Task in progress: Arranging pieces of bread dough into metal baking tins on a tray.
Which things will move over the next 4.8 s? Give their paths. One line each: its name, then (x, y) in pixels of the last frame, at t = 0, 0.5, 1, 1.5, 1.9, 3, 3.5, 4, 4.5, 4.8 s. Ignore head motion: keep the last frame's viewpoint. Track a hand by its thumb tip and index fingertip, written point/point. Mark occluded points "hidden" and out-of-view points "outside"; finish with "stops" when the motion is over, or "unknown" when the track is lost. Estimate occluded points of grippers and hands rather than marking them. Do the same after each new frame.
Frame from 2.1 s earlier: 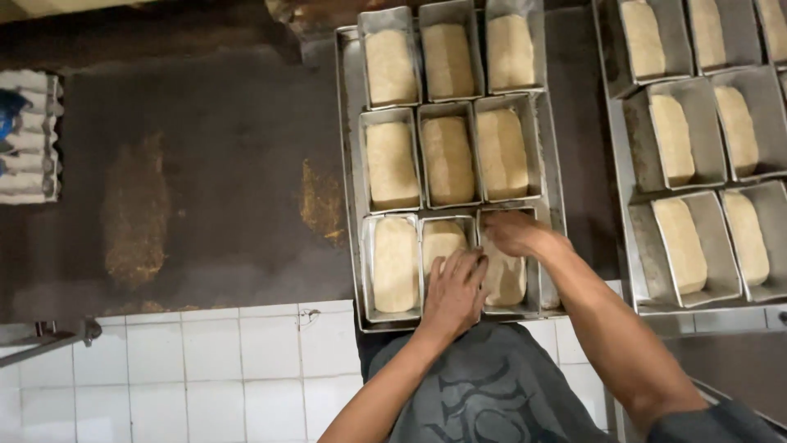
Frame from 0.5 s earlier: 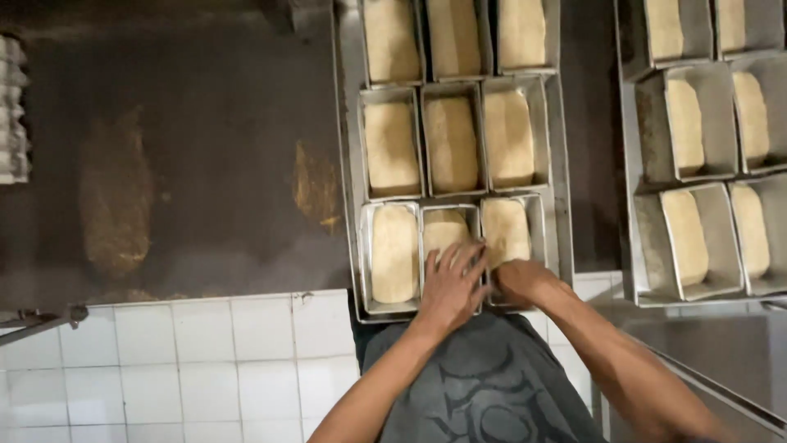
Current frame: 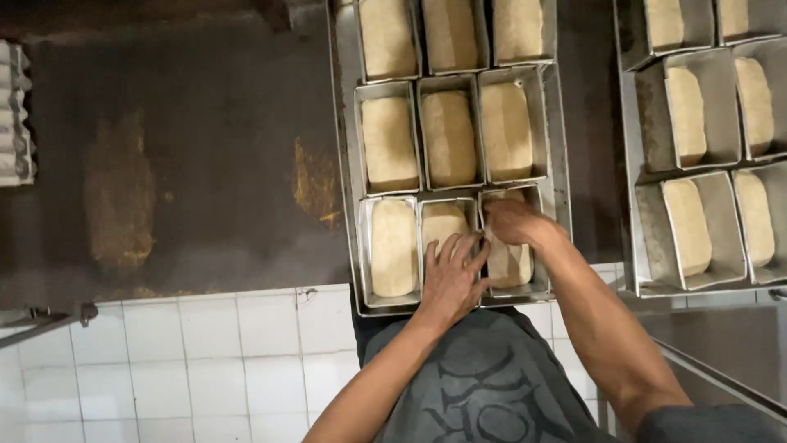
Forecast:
left hand: (489, 281)/(488, 243) (429, 268)/(422, 240) (415, 264)/(407, 239) (414, 260)/(409, 236) (403, 262)/(396, 237) (345, 252)/(343, 238) stops
right hand: (492, 215)/(490, 215) (452, 240)/(453, 238) (436, 298)/(444, 292) (437, 239)/(436, 233) (428, 230)/(427, 227) (382, 288)/(387, 279) (371, 234)/(371, 228) (391, 296)/(398, 292) (370, 247)/(372, 238) (370, 233)/(374, 230)

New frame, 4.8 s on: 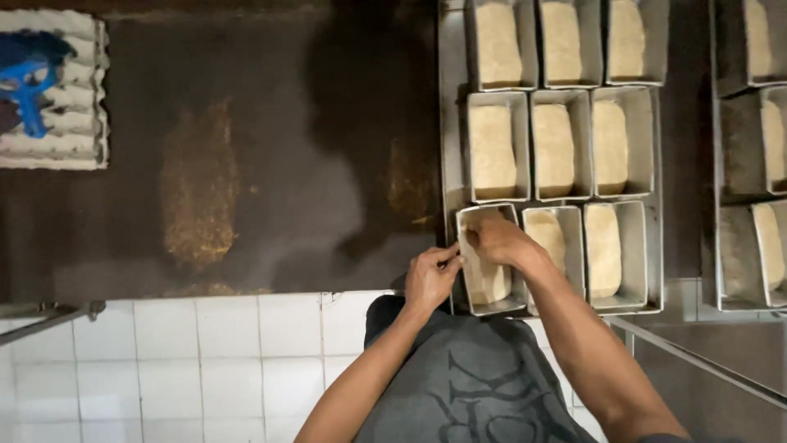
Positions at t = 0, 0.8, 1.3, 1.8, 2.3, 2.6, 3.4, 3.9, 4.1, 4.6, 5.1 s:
left hand: (460, 259)/(456, 245) (466, 257)/(464, 246) (462, 256)/(457, 242) (466, 255)/(462, 243) (463, 256)/(460, 245) (466, 257)/(461, 244) (463, 260)/(459, 249) (509, 304)/(524, 277) (521, 328)/(540, 294) (515, 331)/(540, 294) (522, 328)/(546, 292)
right hand: (467, 237)/(466, 233) (481, 242)/(486, 242) (482, 297)/(490, 297) (469, 244)/(472, 241) (468, 239)/(465, 218) (473, 241)/(468, 214) (471, 239)/(466, 223) (538, 232)/(531, 214) (536, 240)/(527, 218) (546, 235)/(546, 213) (538, 236)/(529, 218)

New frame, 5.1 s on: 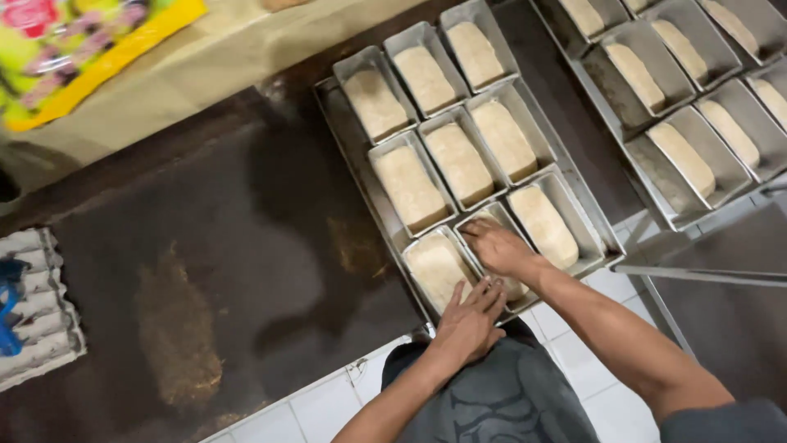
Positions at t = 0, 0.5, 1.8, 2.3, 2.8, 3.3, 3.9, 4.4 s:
metal loaf tin with dough: (500, 258) (500, 258) (500, 258) (500, 258) (495, 260) (516, 272) (522, 248) (499, 251)
left hand: (500, 337)/(504, 295) (565, 309)/(566, 268) (561, 300)/(559, 268) (462, 253)/(466, 225) (486, 305)/(481, 308) (496, 273)/(488, 279) (545, 259)/(530, 246) (568, 295)/(569, 262)
right hand: (475, 248)/(462, 235) (535, 214)/(523, 200) (532, 218)/(518, 206) (499, 232)/(495, 227) (505, 226)/(505, 224) (587, 220)/(596, 214) (547, 205)/(537, 196) (542, 209)/(537, 203)

